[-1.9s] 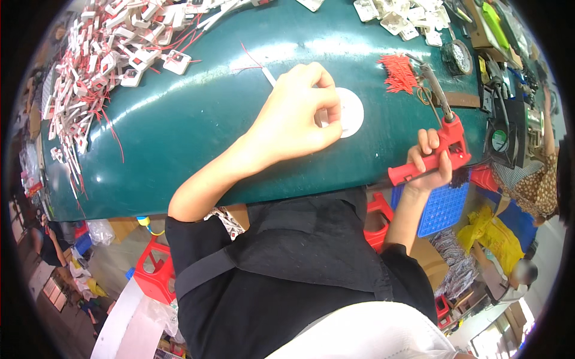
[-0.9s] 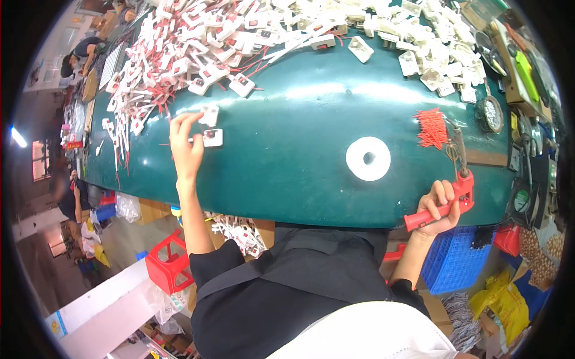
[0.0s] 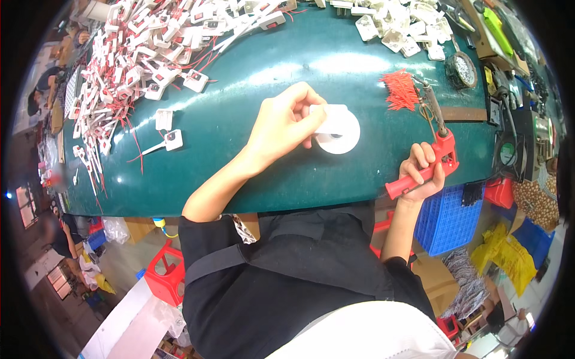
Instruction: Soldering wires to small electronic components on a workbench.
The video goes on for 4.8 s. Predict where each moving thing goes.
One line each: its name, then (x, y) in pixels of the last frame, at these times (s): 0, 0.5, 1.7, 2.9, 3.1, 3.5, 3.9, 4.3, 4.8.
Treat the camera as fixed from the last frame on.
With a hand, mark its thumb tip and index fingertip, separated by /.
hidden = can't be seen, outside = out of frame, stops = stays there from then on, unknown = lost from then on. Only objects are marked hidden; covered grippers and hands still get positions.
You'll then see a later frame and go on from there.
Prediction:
red soldering gun: (444, 151) (443, 153) (393, 128) (419, 153) (416, 158) (403, 172) (383, 190) (411, 167) (415, 213)
white plastic battery case: (331, 119) (327, 131) (339, 132) stops
white switch housing with stem and red wires: hidden hidden hidden (368, 140) (366, 148) (359, 164) (338, 171) (324, 161) (326, 157)
left hand: (327, 111)/(323, 112) (327, 121)/(318, 124) (282, 72)/(281, 77) (329, 140)/(350, 129) (341, 160)/(358, 152) (337, 174)/(342, 169) (332, 143)/(330, 136) (328, 134)/(317, 133) (325, 131)/(315, 129)
right hand: (440, 166)/(437, 141) (439, 169)/(437, 139) (367, 147)/(381, 103) (374, 164)/(432, 110) (372, 172)/(430, 116) (355, 188)/(418, 124) (335, 195)/(375, 149) (383, 171)/(417, 129) (392, 224)/(420, 175)

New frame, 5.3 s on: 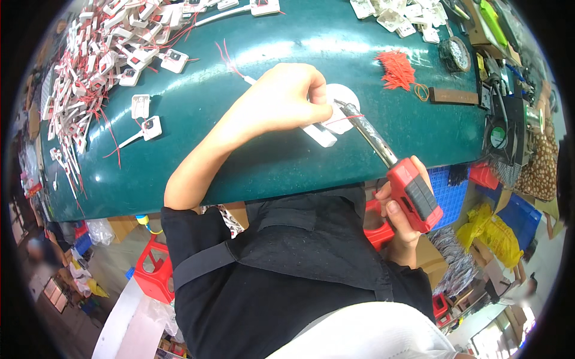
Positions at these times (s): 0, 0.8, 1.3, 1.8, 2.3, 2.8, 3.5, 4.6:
red soldering gun: (412, 191) (429, 121) (417, 143) (442, 187) (436, 189) (438, 190) (449, 140) (437, 132)
white plastic battery case: (341, 108) (341, 108) (341, 108) (341, 108) (341, 108) (341, 108) (341, 108) (144, 94)
white switch housing with stem and red wires: (320, 134) (314, 133) (302, 116) hidden hidden hidden hidden (147, 112)
left hand: (325, 109)/(311, 105) (321, 109)/(310, 105) (327, 116)/(334, 104) (322, 118)/(323, 112) (328, 122)/(320, 116) (328, 122)/(322, 116) (327, 121)/(323, 116) (128, 133)/(124, 115)
right hand: (388, 202)/(408, 157) (422, 140)/(406, 107) (403, 163)/(409, 100) (424, 205)/(436, 148) (414, 208)/(426, 154) (420, 206)/(428, 152) (447, 155)/(437, 126) (436, 145)/(426, 130)

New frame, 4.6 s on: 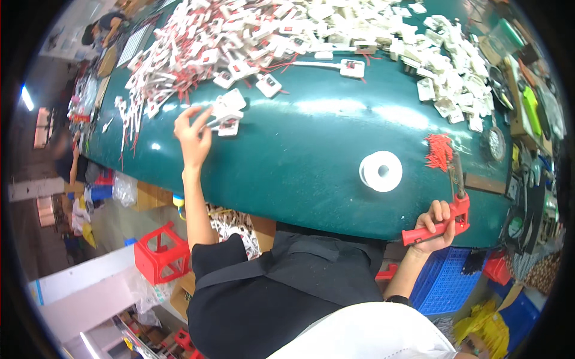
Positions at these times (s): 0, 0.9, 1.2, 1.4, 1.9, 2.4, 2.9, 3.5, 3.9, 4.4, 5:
red soldering gun: (459, 212) (459, 213) (460, 213) (461, 212) (459, 213) (460, 211) (461, 213) (459, 211) (453, 222) (432, 227) (432, 229)
white plastic battery case: hidden hidden (409, 101) (382, 167) (380, 172) (388, 170) stops
white switch housing with stem and red wires: (352, 68) (352, 68) (352, 68) (352, 68) (352, 68) (352, 68) (352, 68) (351, 127) (406, 186) (402, 209) (402, 211)
left hand: (205, 124)/(209, 108) (407, 71)/(408, 60) (409, 119)/(400, 101) (380, 177)/(381, 158) (374, 179)/(386, 162) (386, 177)/(387, 162) (375, 151)/(380, 139) (344, 111)/(351, 102) (380, 173)/(387, 162) (378, 208)/(393, 206) (381, 198)/(388, 195)
right hand: (455, 223)/(451, 209) (455, 225)/(453, 207) (455, 225)/(454, 207) (457, 227)/(459, 196) (455, 227)/(458, 197) (456, 226)/(457, 198) (455, 226)/(457, 200) (447, 225)/(453, 198) (424, 231)/(469, 189) (389, 226)/(453, 194) (390, 228)/(453, 196)

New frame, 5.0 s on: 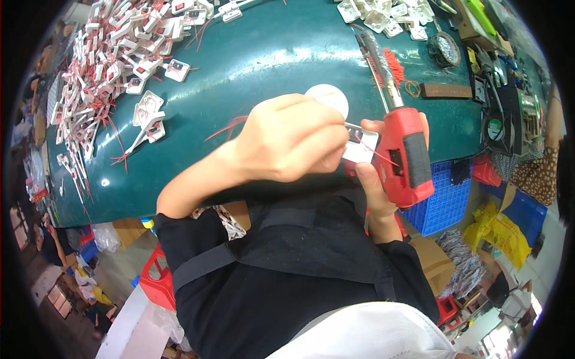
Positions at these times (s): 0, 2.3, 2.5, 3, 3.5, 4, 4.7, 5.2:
red soldering gun: (404, 154) (403, 186) (402, 187) (418, 184) (408, 183) (404, 185) (404, 114) (406, 122)
white switch housing with stem and red wires: (359, 144) (307, 143) (307, 143) (307, 142) (307, 143) (307, 143) (306, 143) (302, 142)
left hand: (330, 139)/(336, 132) (305, 109)/(302, 109) stops
right hand: (353, 169)/(416, 110) (377, 196)/(396, 152) (376, 196)/(395, 153) (389, 195)/(411, 146) (382, 196)/(404, 145) (378, 198)/(397, 152) (390, 133)/(379, 93) (389, 143)/(378, 102)

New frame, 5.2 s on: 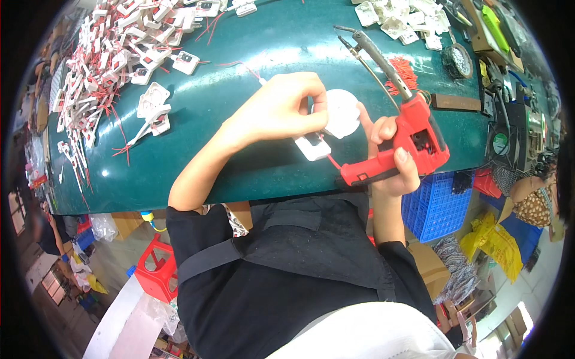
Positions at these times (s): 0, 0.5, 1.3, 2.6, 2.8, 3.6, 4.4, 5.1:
red soldering gun: (420, 134) (417, 149) (417, 151) (435, 203) (437, 203) (442, 147) stops
white plastic battery case: (341, 112) (341, 112) (341, 112) (341, 112) (341, 112) (341, 112) (149, 103) (152, 96)
white switch housing with stem and red wires: (313, 145) (299, 126) (312, 124) (324, 124) (322, 125) (302, 116) (139, 121) (137, 118)
white plastic battery case: (244, 7) (244, 7) (244, 7) (244, 7) (244, 7) (244, 7) (244, 7) (251, 24)
left hand: (319, 116)/(315, 110) (306, 145)/(326, 136) (326, 121)/(325, 113) (330, 122)/(327, 117) (329, 122)/(325, 118) (298, 87)/(314, 80) (136, 134)/(126, 118) outside
right hand: (402, 153)/(393, 111) (400, 170)/(404, 112) (399, 171)/(414, 109) (409, 216)/(427, 168) (413, 219)/(433, 169) (435, 164)/(436, 131) (431, 159)/(429, 127) (434, 160)/(434, 126)

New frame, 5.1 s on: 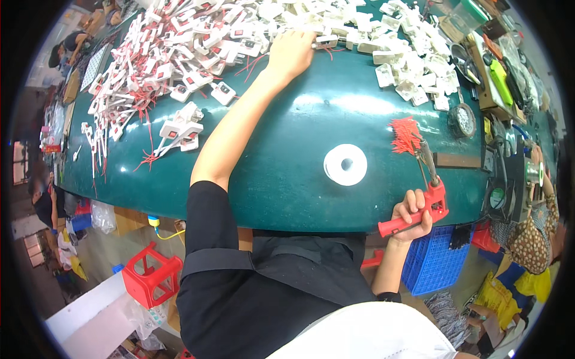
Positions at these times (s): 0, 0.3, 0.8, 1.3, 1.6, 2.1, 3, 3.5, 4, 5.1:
red soldering gun: (435, 199) (435, 200) (435, 197) (436, 198) (433, 197) (434, 197) (437, 200) (414, 208) (395, 231) (420, 216)
white switch housing with stem and red wires: (325, 41) (342, 99) (326, 111) (344, 136) (344, 136) (344, 136) (329, 103) (373, 197) (353, 215) (328, 187)
white plastic battery case: (284, 72) (286, 80) (290, 96) (300, 99) (313, 97) (344, 159) (350, 164) stops
left hand: (313, 47)/(315, 39) (318, 102)/(321, 93) (280, 93)/(288, 83) (292, 116)/(301, 104) (319, 103)/(324, 82) (355, 152)/(352, 146) (291, 127)/(291, 119) (334, 201)/(350, 185) (353, 186)/(357, 183) (336, 168)/(325, 164)
right hand: (427, 213)/(431, 183) (429, 215)/(434, 179) (428, 214)/(432, 183) (429, 213)/(430, 189) (428, 212)/(430, 180) (429, 213)/(432, 179) (428, 219)/(433, 179) (381, 213)/(419, 175) (359, 232)/(402, 194) (400, 229)/(417, 186)

